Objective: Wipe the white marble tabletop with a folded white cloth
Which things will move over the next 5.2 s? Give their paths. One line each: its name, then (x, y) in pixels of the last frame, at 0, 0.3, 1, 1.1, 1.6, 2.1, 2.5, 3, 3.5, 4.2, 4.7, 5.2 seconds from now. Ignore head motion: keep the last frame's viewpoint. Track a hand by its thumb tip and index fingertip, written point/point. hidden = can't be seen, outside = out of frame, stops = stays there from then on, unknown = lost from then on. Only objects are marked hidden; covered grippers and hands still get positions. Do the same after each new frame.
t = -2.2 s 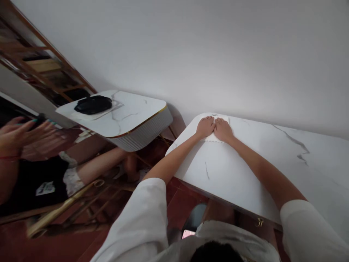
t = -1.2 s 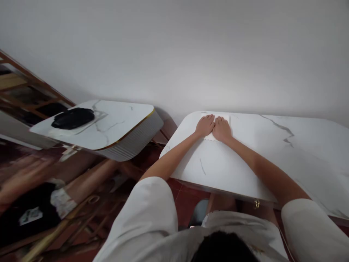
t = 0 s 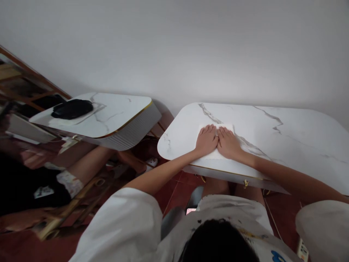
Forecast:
folded white cloth: (216, 141) (219, 128) (221, 109) (223, 109) (227, 117) (224, 134) (229, 151) (237, 133) (233, 113) (243, 116) (237, 139) (251, 155)
left hand: (215, 136)/(215, 127) (218, 122)/(219, 117) (220, 105)/(222, 103) (223, 104)/(225, 104) (227, 112)/(229, 108) (223, 128)/(224, 121) (226, 146)/(228, 135) (233, 128)/(234, 119) (232, 109)/(233, 106) (242, 113)/(243, 107) (236, 135)/(237, 126) (249, 150)/(249, 139)
right hand: (218, 139)/(217, 129) (220, 126)/(219, 118) (222, 107)/(222, 102) (225, 107)/(225, 102) (229, 115)/(230, 108) (226, 132)/(226, 123) (231, 150)/(230, 138) (238, 132)/(237, 122) (235, 110)/(234, 105) (245, 114)/(246, 108) (240, 137)/(241, 127) (254, 154)/(253, 141)

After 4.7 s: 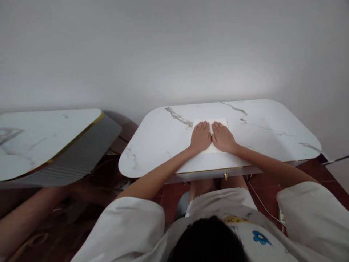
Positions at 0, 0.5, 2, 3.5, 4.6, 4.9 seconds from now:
folded white cloth: (210, 136) (225, 149) (222, 108) (244, 146) (233, 107) (238, 110)
left hand: (208, 133)/(209, 124) (223, 145)/(221, 134) (222, 105)/(223, 102) (244, 140)/(241, 130) (234, 103)/(233, 102) (240, 108)/(239, 105)
right hand: (213, 134)/(212, 124) (227, 147)/(225, 135) (225, 107)/(224, 101) (247, 141)/(241, 130) (237, 105)/(234, 100) (243, 109)/(239, 104)

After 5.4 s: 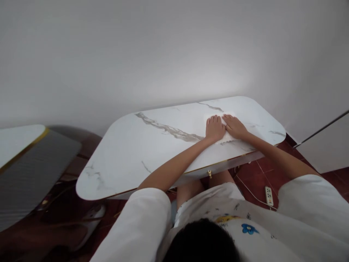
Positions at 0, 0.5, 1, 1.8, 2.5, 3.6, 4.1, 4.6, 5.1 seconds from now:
folded white cloth: (221, 127) (234, 140) (234, 125) (219, 105) (234, 114) (253, 130) (232, 112) (235, 102) (256, 112)
left hand: (222, 123)/(220, 117) (235, 136)/(231, 126) (236, 121)/(233, 116) (221, 102)/(219, 99) (238, 112)/(235, 107) (255, 124)/(251, 118) (235, 107)/(234, 104) (238, 99)/(236, 97) (259, 108)/(256, 104)
right hand: (226, 125)/(222, 117) (238, 136)/(232, 126) (239, 122)/(233, 115) (224, 102)/(220, 98) (241, 112)/(236, 106) (257, 124)/(250, 117) (237, 108)/(233, 102) (240, 100)/(235, 96) (260, 109)/(255, 104)

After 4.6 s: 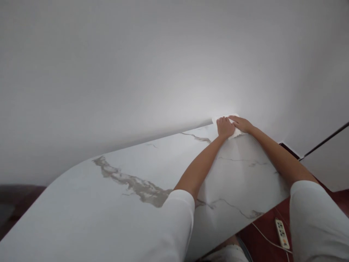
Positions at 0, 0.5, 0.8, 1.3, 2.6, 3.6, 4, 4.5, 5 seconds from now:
folded white cloth: (228, 126) (254, 137) (271, 156) (254, 191) outside (98, 165) (104, 177) (51, 252) outside
left hand: (231, 123)/(228, 120) (257, 134)/(253, 128) (278, 153)/(271, 143) (258, 191)/(250, 170) outside/(27, 243) (89, 163)/(100, 152) (96, 174)/(108, 160) (48, 240)/(70, 210) outside/(81, 238)
right hand: (233, 123)/(228, 117) (258, 133)/(252, 126) (278, 151)/(268, 141) (261, 185)/(249, 168) outside/(3, 255) (92, 166)/(97, 153) (98, 178)/(107, 161) (41, 257)/(63, 217) outside/(77, 248)

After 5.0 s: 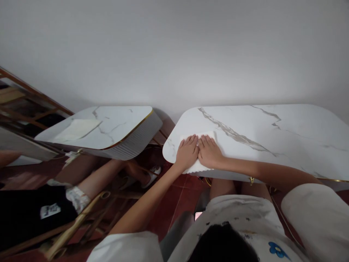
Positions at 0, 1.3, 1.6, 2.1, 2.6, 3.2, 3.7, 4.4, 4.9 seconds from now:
folded white cloth: (198, 152) (210, 111) (218, 113) (215, 127) (220, 152) (228, 130) (223, 115) (236, 114) (236, 133)
left hand: (195, 146)/(198, 137) (209, 108)/(211, 105) (216, 110)/(219, 106) (214, 122)/(216, 117) (217, 147)/(219, 137) (226, 126)/(228, 120) (222, 111)/(224, 107) (236, 110)/(238, 106) (237, 126)/(238, 121)
right hand: (198, 150)/(199, 138) (211, 109)/(210, 105) (218, 112)/(219, 107) (215, 126)/(217, 118) (221, 151)/(221, 138) (229, 129)/(228, 120) (224, 113)/(223, 107) (238, 113)/(238, 107) (239, 129)/(238, 121)

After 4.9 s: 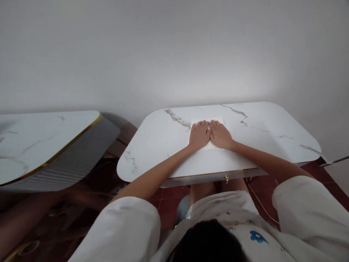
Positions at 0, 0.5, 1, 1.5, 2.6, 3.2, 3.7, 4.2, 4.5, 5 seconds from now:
folded white cloth: (209, 134) (221, 160) (224, 137) (214, 116) (228, 121) (230, 149) (242, 147) (236, 122) (230, 113) (239, 109)
left hand: (208, 128)/(210, 122) (220, 156)/(219, 143) (223, 133)/(225, 126) (213, 114)/(215, 108) (228, 118)/(229, 112) (229, 144)/(231, 134) (242, 141)/(242, 131) (236, 118)/(237, 113) (232, 110)/(233, 106) (241, 106)/(241, 102)
right hand: (211, 131)/(210, 121) (224, 157)/(219, 143) (227, 136)/(224, 125) (215, 115)/(214, 109) (231, 120)/(229, 113) (233, 147)/(230, 134) (245, 143)/(239, 131) (238, 120)/(235, 113) (233, 112)/(230, 106) (242, 109)/(240, 103)

